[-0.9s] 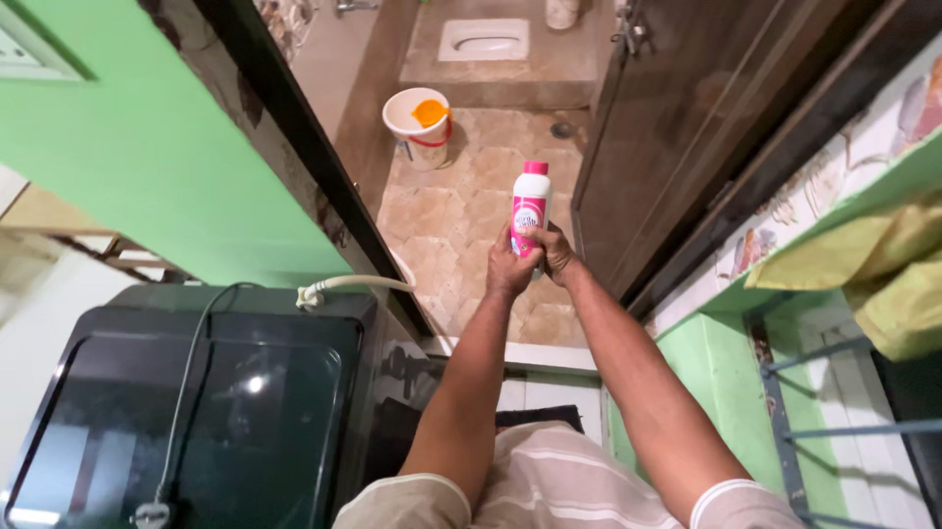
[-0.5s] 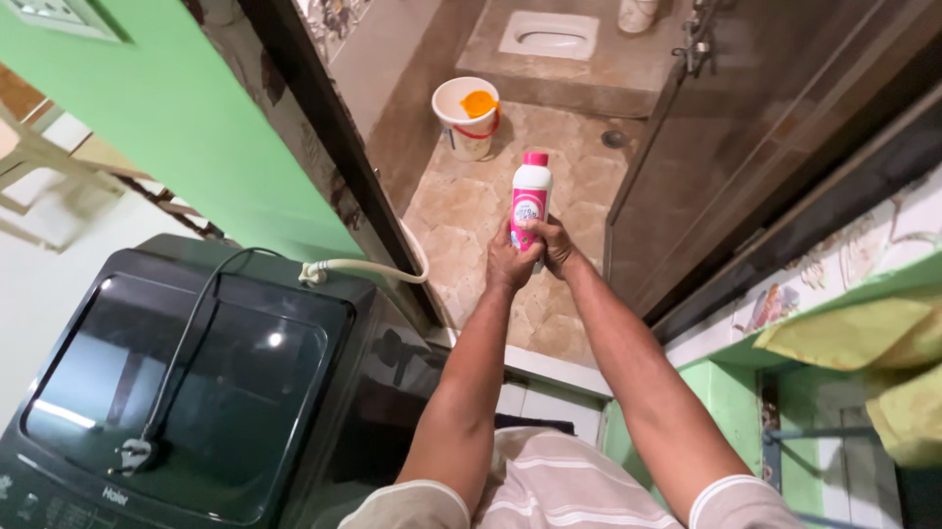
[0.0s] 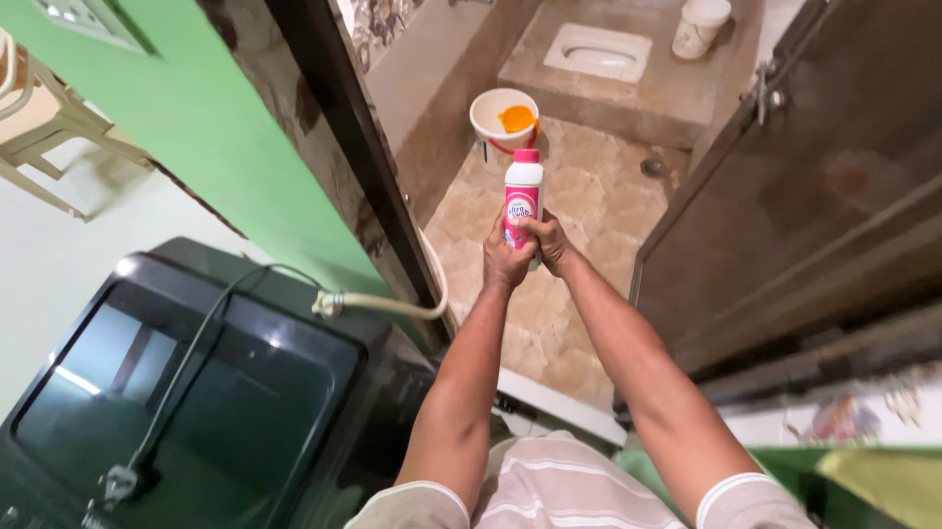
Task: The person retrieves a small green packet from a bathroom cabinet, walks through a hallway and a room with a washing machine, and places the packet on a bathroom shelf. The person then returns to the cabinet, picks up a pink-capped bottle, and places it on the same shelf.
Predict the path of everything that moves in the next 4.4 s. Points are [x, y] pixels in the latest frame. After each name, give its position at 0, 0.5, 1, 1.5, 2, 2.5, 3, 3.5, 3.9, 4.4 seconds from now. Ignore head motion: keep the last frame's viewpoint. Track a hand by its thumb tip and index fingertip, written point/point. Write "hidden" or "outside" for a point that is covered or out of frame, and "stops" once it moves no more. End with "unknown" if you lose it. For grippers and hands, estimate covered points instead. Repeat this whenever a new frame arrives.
white bottle with pink cap and label: [521, 203] [493, 55] outside outside outside outside outside outside outside outside
left hand: [533, 237]/[507, 200] [496, 94]/[467, 43] [460, 28]/outside outside outside outside [305, 1]/outside outside outside outside
right hand: [518, 221]/[512, 209] [484, 76]/[477, 61] [449, 13]/outside outside outside outside outside outside outside [371, 3]/outside

